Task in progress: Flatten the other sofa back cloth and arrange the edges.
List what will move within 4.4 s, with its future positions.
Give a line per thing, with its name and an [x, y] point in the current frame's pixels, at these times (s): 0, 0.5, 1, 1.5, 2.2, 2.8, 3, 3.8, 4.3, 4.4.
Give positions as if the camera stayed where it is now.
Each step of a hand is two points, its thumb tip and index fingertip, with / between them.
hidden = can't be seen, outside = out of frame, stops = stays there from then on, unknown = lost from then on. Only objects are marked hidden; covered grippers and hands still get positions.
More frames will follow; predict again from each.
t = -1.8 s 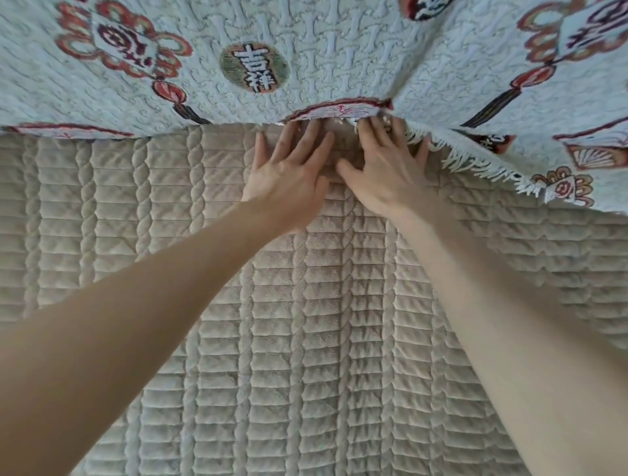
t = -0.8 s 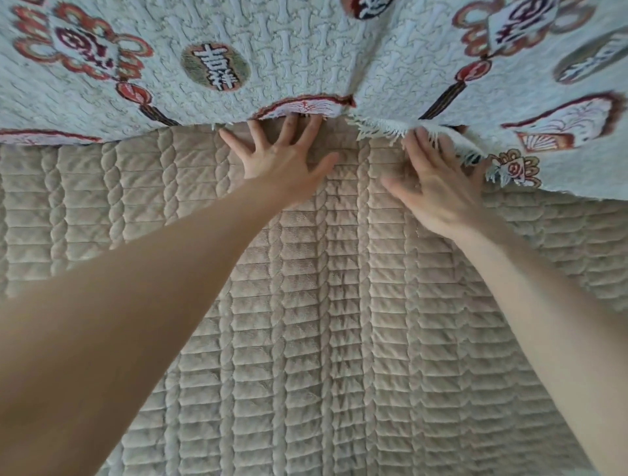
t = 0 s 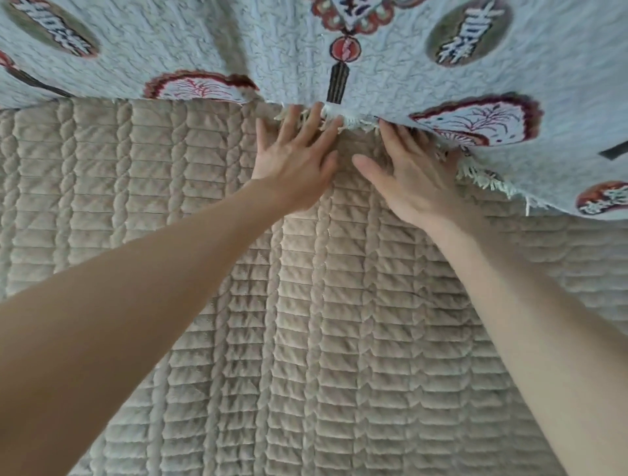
long white fringed cloth with fan pattern: [280, 54] [281, 47] [283, 51] [291, 52] [321, 49] [376, 48] [393, 60] [478, 61] [503, 64] [509, 67]
left hand: [335, 145]/[339, 108] [336, 126]/[336, 94] [351, 124]/[347, 94] [367, 127]/[360, 100] [388, 135]/[377, 125] [439, 165]/[441, 133] [456, 139]/[447, 121] [547, 146]/[532, 126] [585, 169]/[575, 136] [591, 154]/[574, 130]
right hand: [359, 155]/[384, 112] [363, 152]/[383, 113] [361, 166]/[386, 119] [396, 167]/[422, 123] [432, 147]/[456, 116] [471, 156]/[495, 119] [502, 179]/[527, 140] [572, 182]/[590, 145] [597, 146]/[595, 130] [606, 162]/[605, 137]

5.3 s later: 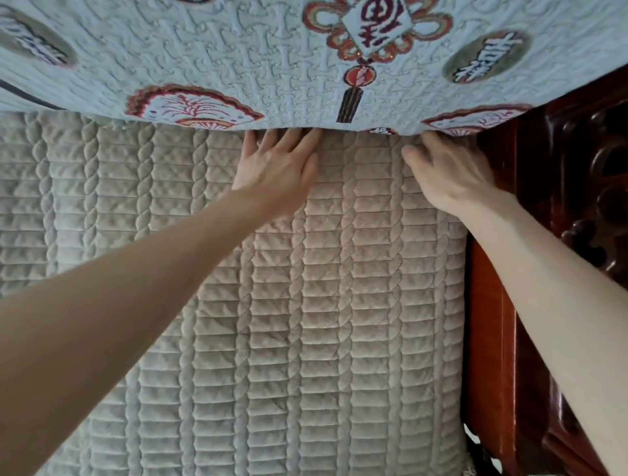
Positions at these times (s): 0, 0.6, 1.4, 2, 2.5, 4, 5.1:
long white fringed cloth with fan pattern: [255, 61] [193, 47] [46, 45] [0, 47] outside outside outside
left hand: [315, 153]/[315, 123] [257, 153]/[258, 119] [112, 143]/[110, 104] [92, 149]/[103, 111] [26, 156]/[25, 113] outside outside
right hand: [411, 143]/[420, 149] [291, 156]/[310, 122] [112, 140]/[142, 103] [81, 145]/[117, 108] [39, 130]/[85, 95] outside outside

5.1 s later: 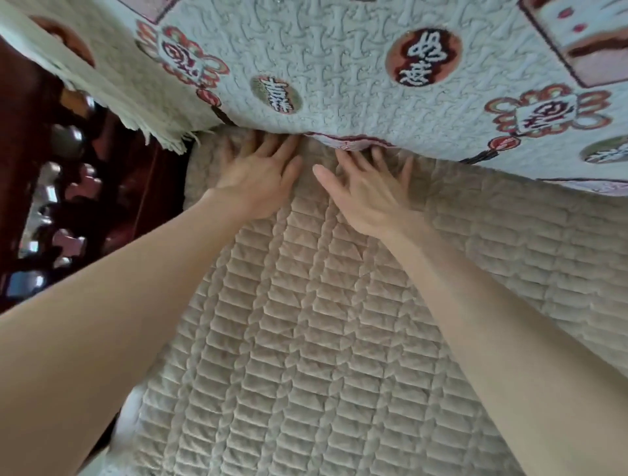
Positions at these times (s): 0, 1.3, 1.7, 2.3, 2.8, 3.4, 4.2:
long white fringed cloth with fan pattern: [373, 74] [344, 66] [356, 51] [372, 48] [376, 67] [400, 89] [400, 89]
left hand: [298, 158]/[298, 126] [222, 155]/[212, 134] [198, 121]/[169, 85] [207, 104]/[201, 81] [228, 141]/[216, 120] [244, 225]/[228, 184] [227, 353]/[195, 313]
right hand: [321, 164]/[339, 137] [267, 147]/[295, 123] [236, 157]/[266, 117] [255, 151]/[286, 111] [282, 148]/[310, 123] [269, 256]/[294, 212] [315, 368]/[347, 321]

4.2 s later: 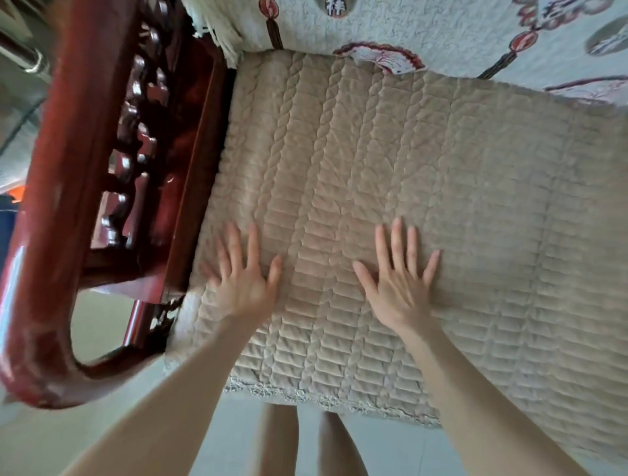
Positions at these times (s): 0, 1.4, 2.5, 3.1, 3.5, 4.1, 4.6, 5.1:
long white fringed cloth with fan pattern: [432, 34] [432, 34] [432, 34] [432, 34] [432, 34] outside outside outside
left hand: [278, 252]/[248, 218] [547, 365]/[548, 323] outside outside outside outside outside outside
right hand: [359, 259]/[383, 221] [582, 364]/[590, 324] outside outside outside outside outside outside

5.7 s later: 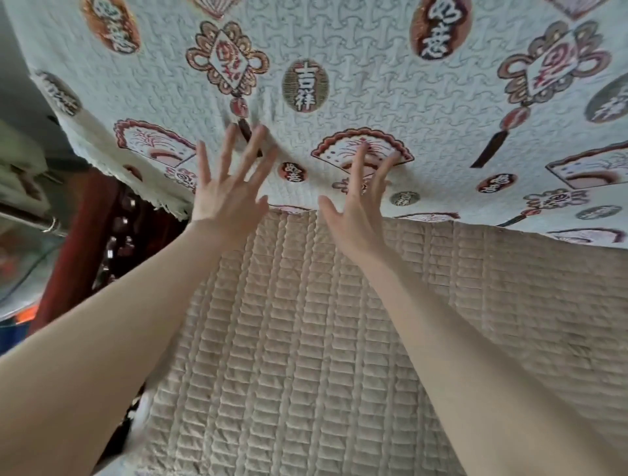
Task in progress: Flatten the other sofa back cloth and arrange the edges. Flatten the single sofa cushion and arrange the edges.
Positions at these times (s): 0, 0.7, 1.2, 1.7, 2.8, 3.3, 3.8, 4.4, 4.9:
long white fringed cloth with fan pattern: [373, 113] [366, 104] [434, 123] [434, 123] hidden hidden hidden hidden hidden
left hand: [270, 193]/[275, 141] [145, 193]/[148, 152] [130, 255]/[114, 162] unknown
right hand: [319, 191]/[365, 139] [180, 188]/[212, 133] [172, 224]/[222, 164] outside/[165, 456] unknown

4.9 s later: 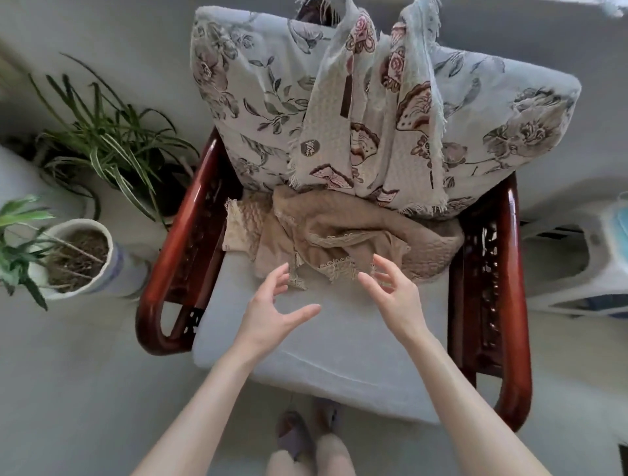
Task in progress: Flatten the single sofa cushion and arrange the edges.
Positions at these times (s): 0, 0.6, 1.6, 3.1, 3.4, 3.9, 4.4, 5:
small beige quilted seat cover with lace trim: [339, 234] [339, 234] [344, 240] [357, 313] [365, 323] [372, 332] [374, 340] [366, 333]
left hand: [320, 308]/[292, 262] [345, 275]/[327, 263] [381, 288]/[380, 294] [380, 433]/[382, 430] [402, 462]/[401, 454] [398, 449]/[397, 453] [401, 467]/[398, 467] [401, 471]/[392, 463]
right hand: [358, 272]/[369, 252] [375, 269]/[394, 263] [396, 318]/[395, 322] [418, 434]/[408, 429] [413, 444]/[409, 443] [455, 462]/outside outside [419, 461]/[407, 464]

